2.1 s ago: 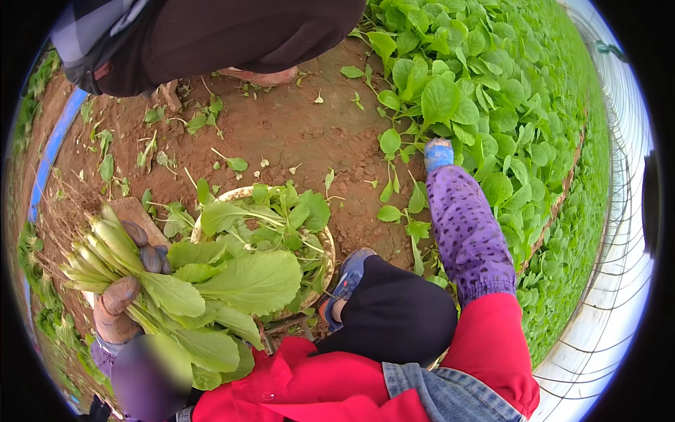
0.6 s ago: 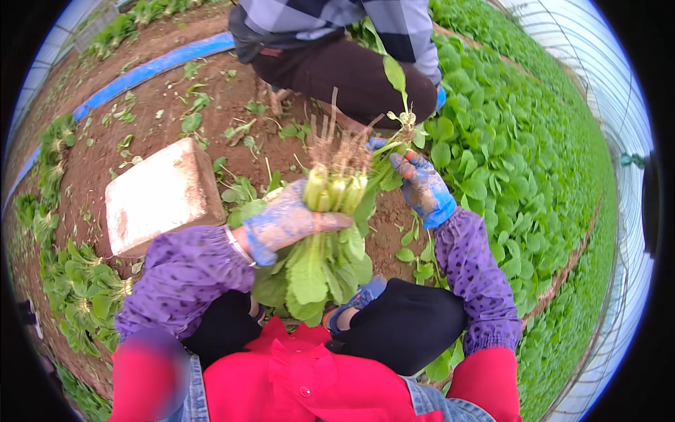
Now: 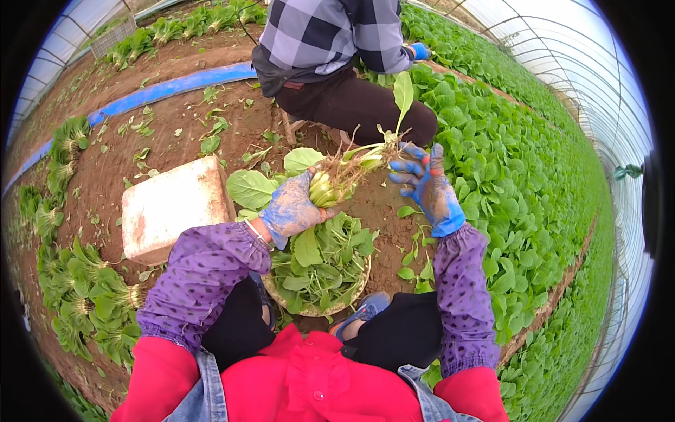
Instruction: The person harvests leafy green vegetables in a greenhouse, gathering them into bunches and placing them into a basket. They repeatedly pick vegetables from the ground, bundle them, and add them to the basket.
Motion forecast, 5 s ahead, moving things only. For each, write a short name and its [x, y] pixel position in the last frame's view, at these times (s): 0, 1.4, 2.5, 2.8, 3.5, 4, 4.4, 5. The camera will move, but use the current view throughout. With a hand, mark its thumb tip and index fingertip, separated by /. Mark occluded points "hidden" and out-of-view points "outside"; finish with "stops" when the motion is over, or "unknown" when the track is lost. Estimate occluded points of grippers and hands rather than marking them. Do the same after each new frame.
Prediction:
bunch of leafy greens: [311, 195] [305, 172] [287, 198] [300, 201] [316, 217] [329, 212] [339, 214] [344, 210]
leafy green plant with roots: [369, 158] [370, 149] [390, 175] [391, 205] [367, 233] hidden hidden hidden
left hand: [337, 209]/[327, 175] [337, 194]/[321, 157] [293, 168]/[299, 148] [318, 188]/[325, 162] [332, 192]/[342, 169] [348, 198]/[349, 174] [360, 201]/[361, 177] [330, 160]/[347, 149]
right hand: [429, 148]/[402, 153] [423, 146]/[409, 142] [427, 163]/[414, 147] [408, 177]/[396, 160] [355, 192]/[345, 179] [365, 177]/[364, 157] [378, 169]/[374, 140] [427, 154]/[421, 135]

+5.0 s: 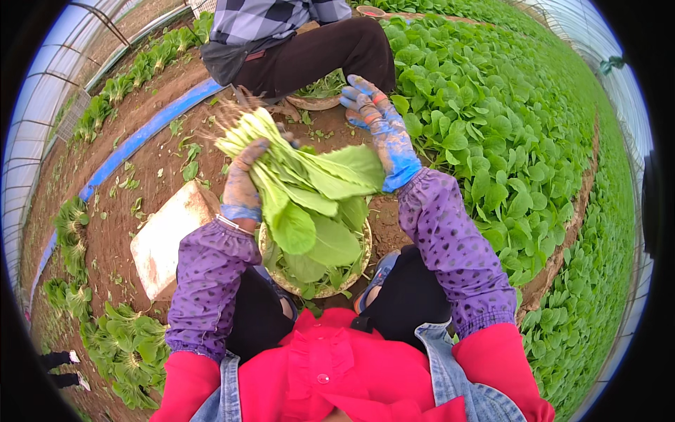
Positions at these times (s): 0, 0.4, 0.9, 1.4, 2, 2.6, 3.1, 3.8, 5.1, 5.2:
bunch of leafy greens: [298, 185] [305, 178] [297, 186] [128, 191] [162, 322] [170, 311] [203, 290] [204, 156] [255, 181] [260, 185]
round wicker basket of leaves: [316, 264] [316, 264] [316, 264] [316, 264] [361, 218] stops
white foam box: [174, 237] [174, 237] [174, 237] [174, 237] [174, 237] [144, 243] [214, 221] [264, 221] stops
small leafy green plant: hidden hidden hidden hidden hidden hidden hidden hidden [468, 292] [450, 311]
left hand: [264, 145]/[281, 127] [300, 148]/[298, 136] [306, 159]/[304, 134] [80, 196]/[90, 168] [142, 299]/[145, 298] [160, 290]/[164, 290] [197, 266]/[198, 270] [158, 119]/[175, 102] [243, 142]/[248, 134] [250, 144]/[254, 134]
right hand: [361, 98]/[353, 82] [282, 190]/[305, 117] [284, 192]/[309, 122] [351, 162]/[362, 152] [404, 177]/[412, 173] [231, 224]/[237, 204] [305, 208]/[310, 184] [449, 270]/[450, 266] [452, 312]/[458, 311] [451, 309]/[458, 308]

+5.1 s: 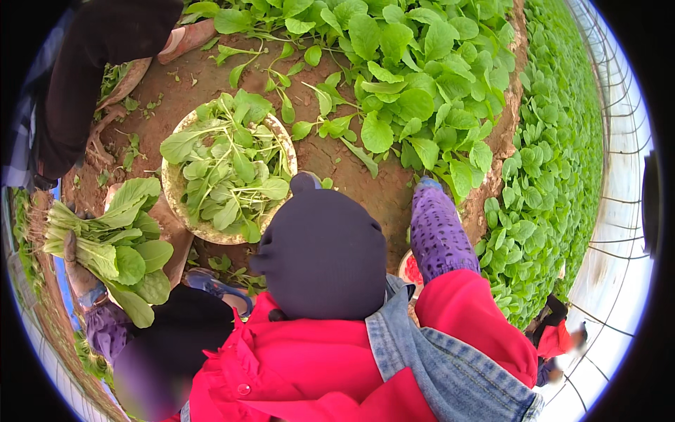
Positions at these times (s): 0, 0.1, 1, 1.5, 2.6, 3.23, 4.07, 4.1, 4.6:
bunch of leafy greens: [108, 243] [110, 248] [129, 231] [130, 253] [108, 238] [77, 197] [89, 215] stops
small leafy green plant: [424, 158] [413, 188] [51, 134] [91, 154] hidden hidden hidden hidden hidden
left hand: [70, 235]/[73, 212] [71, 237]/[72, 211] [128, 222]/[108, 161] [135, 248]/[115, 202] [102, 220]/[78, 182] [35, 208]/[36, 181] [46, 235]/[44, 222] [42, 236]/[44, 225] [34, 212]/[34, 200]
right hand: [415, 188]/[421, 183] [412, 186]/[420, 180] [45, 138]/[47, 144] [123, 11]/[123, 24] [60, 180]/[55, 153] [139, 29]/[137, 13] outside outside outside

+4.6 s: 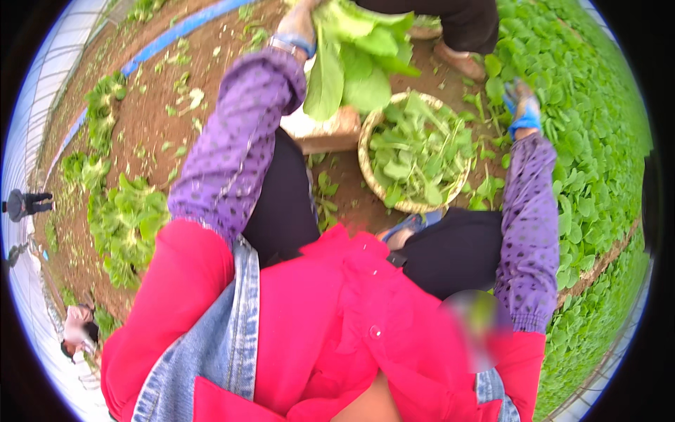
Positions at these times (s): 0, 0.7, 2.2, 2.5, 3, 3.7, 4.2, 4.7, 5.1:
bunch of leafy greens: [350, 51] [344, 50] outside outside [446, 8] [390, 65] [382, 77] [380, 76] [299, 49]
left hand: outside [326, 10]/[333, 8] unknown
right hand: [518, 79]/[514, 77] [504, 86]/[504, 83] [575, 73]/[575, 63] unknown

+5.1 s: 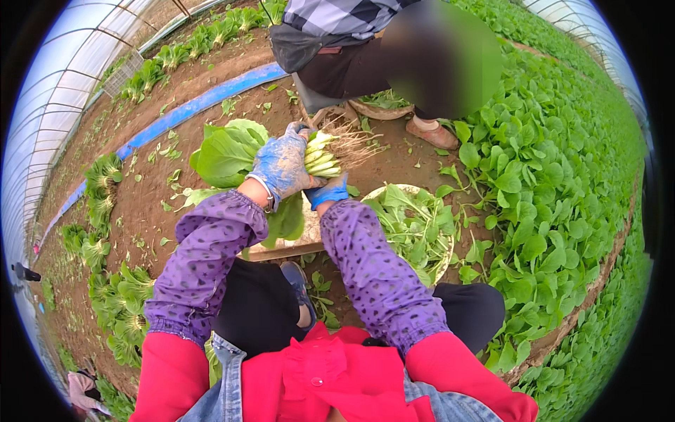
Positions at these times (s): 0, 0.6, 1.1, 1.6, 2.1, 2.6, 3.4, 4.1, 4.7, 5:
bunch of leafy greens: [274, 164] [294, 195] [293, 195] [296, 194] [294, 193] [293, 195] [289, 196] [294, 199] [282, 187] [282, 187]
small bowl of red ties: hidden hidden hidden hidden hidden hidden hidden [427, 407] [472, 385] [483, 381]
left hand: [320, 181]/[311, 134] [332, 213]/[326, 177] [331, 210]/[330, 181] [335, 217]/[331, 178] [331, 219]/[333, 178] [331, 219]/[330, 188] [325, 216]/[323, 182] [315, 197]/[314, 170] [305, 189]/[310, 160] [301, 188]/[305, 159]
right hand: [342, 158]/[318, 145] [366, 179]/[340, 168] [338, 185]/[344, 181] [378, 174]/[380, 169] [349, 180]/[339, 180] [372, 181]/[344, 174] [381, 144]/[360, 151] [479, 396]/[484, 402] [466, 400]/[472, 404] [477, 388]/[478, 388]

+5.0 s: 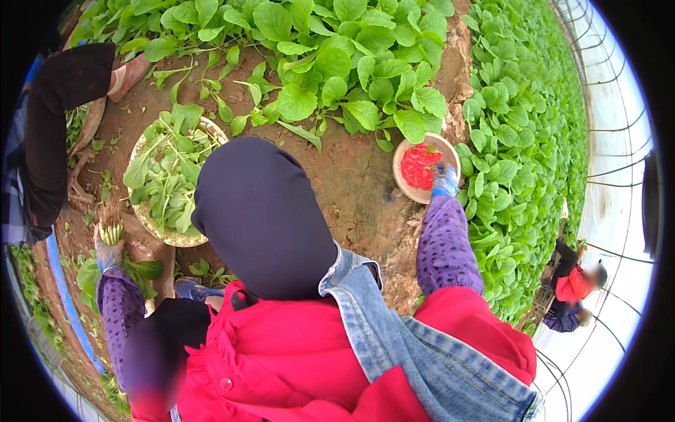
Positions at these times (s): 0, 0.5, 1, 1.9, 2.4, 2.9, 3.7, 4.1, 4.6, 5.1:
bunch of leafy greens: [114, 258] [112, 267] [114, 261] [118, 257] [123, 252] [126, 249] [118, 255] stops
red tie: hidden hidden hidden [111, 154] [124, 179] [131, 195] [119, 212] [119, 213] [112, 219] [107, 225]
left hand: [119, 241]/[100, 225] [118, 246]/[99, 232] [121, 244]/[99, 227] [132, 233]/[115, 224] [139, 226]/[116, 215] [143, 223]/[125, 214] [138, 230]/[118, 216] [135, 230]/[117, 216] [135, 230]/[126, 221] [137, 229]/[124, 218]
right hand: [435, 166]/[436, 164] [420, 162]/[422, 164] [416, 167]/[421, 166] [119, 165]/[115, 161] [120, 182]/[120, 179] [130, 187]/[130, 192] [122, 208]/[120, 211] [122, 205]/[118, 210] [107, 216]/[106, 219] [96, 239]/[100, 232]

